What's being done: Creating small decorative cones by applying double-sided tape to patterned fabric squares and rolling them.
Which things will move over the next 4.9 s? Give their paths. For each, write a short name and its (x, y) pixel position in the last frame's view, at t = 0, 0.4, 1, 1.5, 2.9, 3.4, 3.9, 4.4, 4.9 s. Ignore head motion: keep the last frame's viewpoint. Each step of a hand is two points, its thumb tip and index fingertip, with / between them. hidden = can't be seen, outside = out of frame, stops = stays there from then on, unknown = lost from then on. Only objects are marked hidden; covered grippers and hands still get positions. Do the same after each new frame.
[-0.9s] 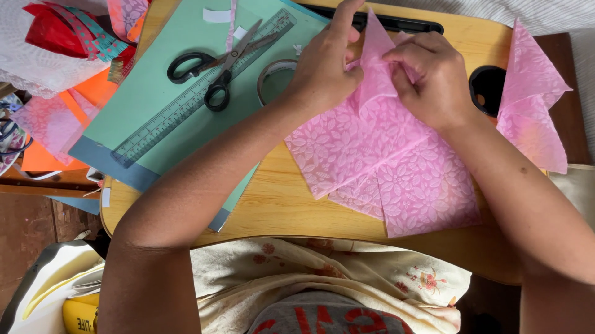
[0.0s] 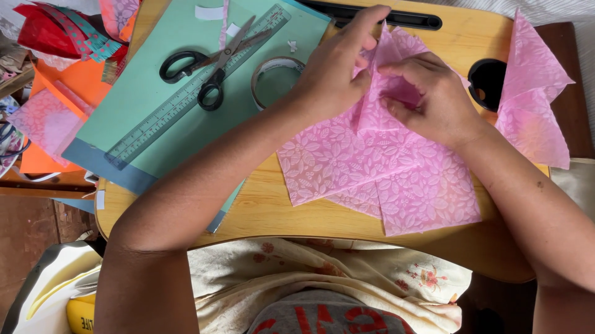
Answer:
pink patterned fabric square rolled into a cone: (381, 89) (382, 87) (388, 94) (387, 100) (385, 104) (388, 105) (387, 113) (386, 120) (390, 116)
left hand: (364, 75)/(385, 10) (356, 89)/(379, 13) (371, 76)/(377, 71) (373, 79)/(382, 74) (361, 82)/(378, 70) (364, 75)/(377, 39) (379, 79)/(379, 80) (378, 80)/(380, 77) (378, 74)/(375, 77)
right hand: (388, 105)/(383, 71) (394, 94)/(386, 82) (402, 77)/(409, 72) (398, 82)/(399, 54) (390, 80)/(390, 69) (394, 80)/(397, 61) (381, 88)/(382, 84) (379, 95)/(379, 86) (406, 79)/(392, 80)

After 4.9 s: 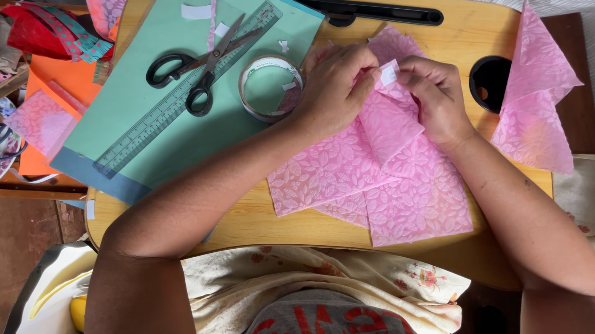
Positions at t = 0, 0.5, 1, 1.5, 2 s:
left hand: (375, 72)/(372, 76) (364, 48)/(368, 69) (367, 54)/(372, 70) (368, 88)/(378, 75) (377, 87)/(375, 86)
right hand: (404, 77)/(390, 78) (416, 81)/(378, 92) (381, 148)/(365, 104) (394, 85)/(395, 85) (398, 85)/(392, 82)

